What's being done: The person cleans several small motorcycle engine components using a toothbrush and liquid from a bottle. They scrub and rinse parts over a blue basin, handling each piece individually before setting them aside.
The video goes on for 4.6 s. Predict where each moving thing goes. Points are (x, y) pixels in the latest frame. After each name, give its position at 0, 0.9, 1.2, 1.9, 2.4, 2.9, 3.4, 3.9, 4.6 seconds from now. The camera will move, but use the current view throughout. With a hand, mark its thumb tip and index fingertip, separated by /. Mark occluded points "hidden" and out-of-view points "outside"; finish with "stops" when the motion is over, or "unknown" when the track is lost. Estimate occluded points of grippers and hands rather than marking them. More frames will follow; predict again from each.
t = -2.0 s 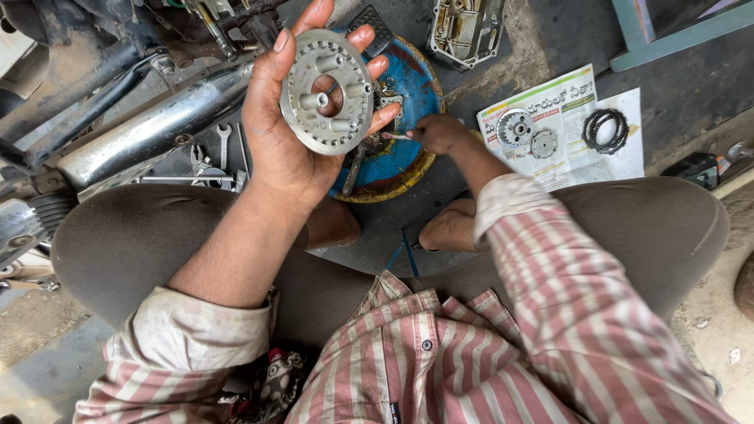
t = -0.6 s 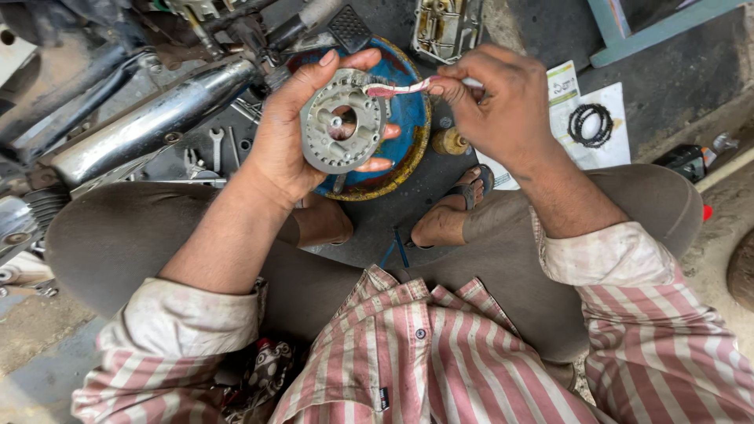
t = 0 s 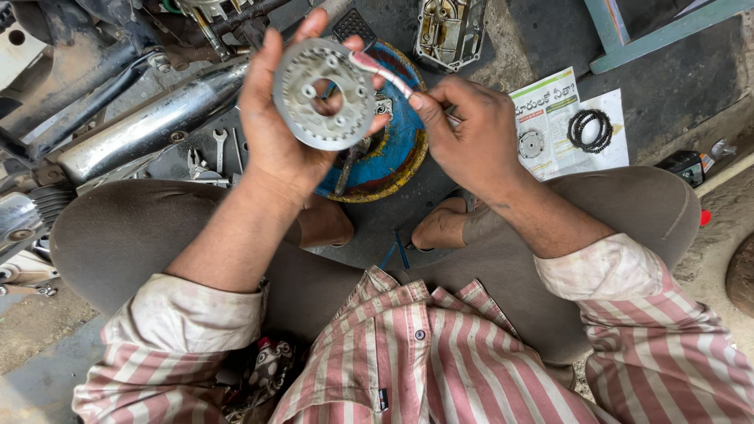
round metal clutch pressure plate: (324, 94) (325, 89) (334, 100) (313, 92) (305, 89) (312, 94) (314, 96) (331, 114) (355, 138)
pink and white toothbrush: (403, 87) (385, 91) (397, 93) (372, 146) (357, 146) (363, 151) (386, 143) (399, 141) (434, 126)
left hand: (265, 30)/(330, 16) (252, 38)/(324, 33) (263, 43)/(336, 35) (229, 52)/(315, 30) (203, 77)/(289, 32) (199, 68)/(303, 37) (194, 55)/(314, 31) (241, 72)/(353, 61) (300, 62)/(393, 101)
right hand: (412, 95)/(429, 111) (396, 106)/(420, 111) (401, 107)/(426, 114) (383, 161)/(408, 158) (367, 165)/(391, 164) (376, 167)/(398, 165) (394, 156)/(413, 151) (407, 147)/(423, 139) (437, 129)/(448, 118)

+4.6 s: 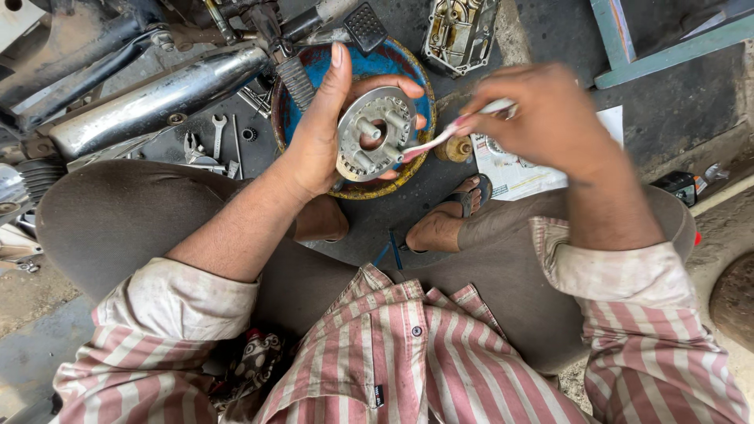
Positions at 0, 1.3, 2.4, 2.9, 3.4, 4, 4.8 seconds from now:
round metal clutch pressure plate: (376, 133) (386, 160) (365, 130) (377, 148) (373, 141) (369, 132) (373, 149)
pink and white toothbrush: (454, 127) (413, 146) (456, 85) (439, 116) (449, 99) (446, 94) (409, 104)
left hand: (328, 51)/(415, 99) (397, 88)/(422, 135) (312, 48)/(417, 83) (330, 59)/(427, 101) (324, 59)/(422, 94) (303, 49)/(417, 78) (308, 34)/(422, 94)
right hand: (457, 130)/(468, 120) (436, 127)/(440, 120) (456, 93)/(468, 93) (459, 111)/(476, 101) (455, 96)/(474, 95) (452, 96)/(472, 95) (426, 121)/(445, 124)

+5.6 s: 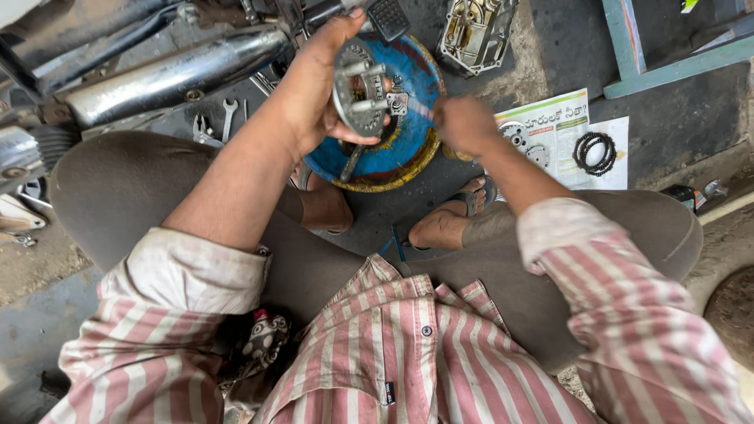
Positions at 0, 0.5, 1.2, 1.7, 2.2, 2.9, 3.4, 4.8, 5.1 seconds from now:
round metal clutch pressure plate: (359, 91) (376, 60) (391, 79) (382, 70) (367, 64) (401, 91) (382, 98) (399, 112) (398, 113)
pink and white toothbrush: (422, 111) (431, 104) (455, 88) (440, 93) (452, 99) (370, 160) stops
yellow squeeze bottle: (457, 153) (457, 153) (457, 153) hidden hidden (463, 149) (490, 117) (500, 90) (519, 82)
left hand: (359, 14)/(374, 42) (377, 24)/(400, 37) outside/(428, 43) outside/(426, 34) outside/(400, 26) (433, 87)/(411, 52) (361, 25)/(408, 58) (396, 67)/(425, 80) (394, 66)/(424, 77)
right hand: (441, 125)/(441, 120) (397, 158)/(398, 162) (465, 125)/(463, 92) (464, 133)/(450, 100) (463, 132)/(460, 111) (455, 164)/(468, 143) (494, 109)/(505, 112) (483, 133)/(561, 29) (491, 122)/(580, 40)

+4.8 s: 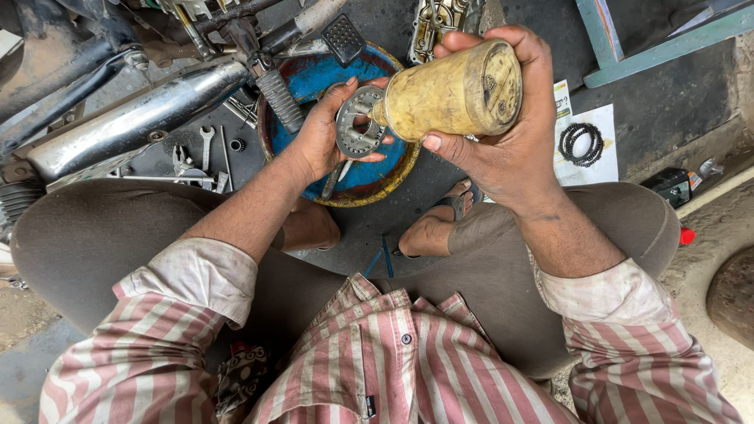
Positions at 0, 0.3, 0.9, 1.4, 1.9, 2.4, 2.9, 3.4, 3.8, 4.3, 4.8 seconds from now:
round metal clutch pressure plate: (362, 121) (360, 122) (360, 122) (355, 118) (340, 95) (337, 90) (349, 105) (360, 111) (361, 112) (357, 108) (352, 106)
yellow squeeze bottle: (448, 94) (467, 84) (461, 92) (440, 116) (425, 127) (459, 89) (482, 68) (462, 87) (466, 87) (450, 111) (463, 108)
left hand: (350, 78)/(385, 86) (347, 77)/(383, 83) (341, 73)/(386, 83) (339, 75)/(381, 78) (308, 61)/(361, 53) (300, 52)/(348, 48) (322, 53)/(379, 71) (347, 64)/(385, 76) (350, 67)/(386, 78) (343, 61)/(380, 72) (328, 59)/(367, 68)
right hand: (426, 143)/(489, 32) (436, 131)/(512, 39) (431, 138)/(505, 50) (413, 164)/(478, 75) (397, 169)/(451, 86) (437, 127)/(500, 46) (460, 100)/(527, 20) (435, 124)/(495, 43) (436, 123)/(503, 41) (426, 152)/(482, 67) (432, 146)/(498, 73)

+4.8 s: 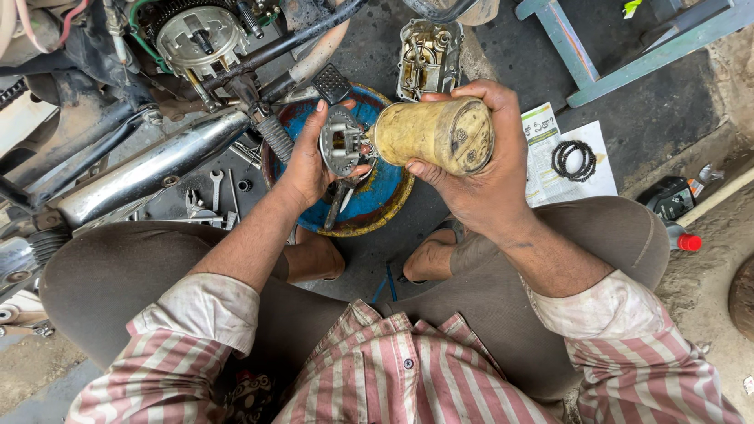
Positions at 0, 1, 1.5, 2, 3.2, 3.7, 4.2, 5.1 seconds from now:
round metal clutch pressure plate: (342, 141) (332, 137) (336, 142) (346, 147) (357, 114) (357, 109) (341, 104) (367, 122)
yellow squeeze bottle: (431, 135) (414, 151) (432, 138) (443, 130) (494, 86) (476, 107) (477, 115) (463, 136)
left hand: (316, 103)/(353, 107) (299, 101)/(346, 103) (304, 99)/(353, 106) (329, 102)/(368, 111) (358, 132)/(343, 104) (361, 140)/(344, 94) (354, 134)/(330, 93) (373, 142)/(365, 122)
right hand: (408, 170)/(457, 104) (394, 183)/(427, 114) (409, 166)/(453, 95) (419, 162)/(465, 88) (478, 110)/(540, 49) (448, 132)/(511, 72) (452, 145)/(509, 82) (440, 170)/(491, 94)

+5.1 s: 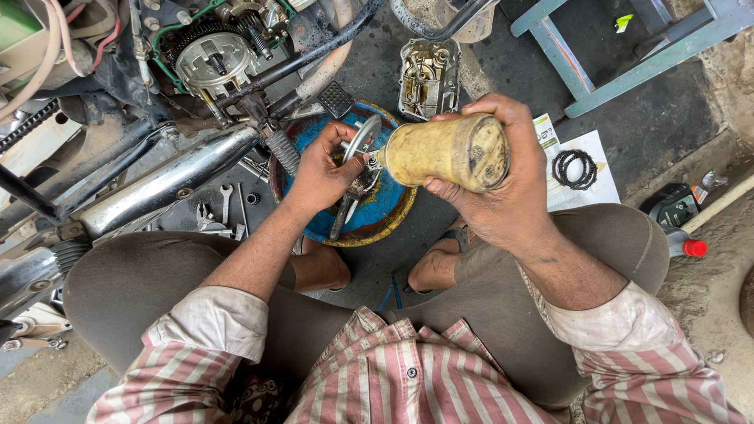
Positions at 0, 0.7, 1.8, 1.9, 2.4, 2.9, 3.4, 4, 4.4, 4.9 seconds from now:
yellow squeeze bottle: (443, 152) (444, 150) (443, 152) (444, 151) (443, 151) (458, 139) (454, 137) (447, 120) (456, 128) (450, 127)
left hand: (368, 160)/(359, 141) (357, 158)/(350, 126) (350, 150)/(340, 119) (351, 150)/(341, 118) (351, 149)/(340, 118) (351, 153)/(343, 120) (354, 153)/(345, 123) (335, 122)/(357, 132) (342, 130)/(372, 130) (317, 116)/(387, 119)
right hand: (423, 183)/(466, 113) (423, 180)/(467, 117) (423, 180)/(461, 112) (422, 181)/(462, 112) (422, 181)/(460, 111) (433, 165)/(480, 106) (432, 164)/(485, 104) (458, 118)/(476, 81) (451, 139)/(486, 87) (431, 155)/(483, 95)

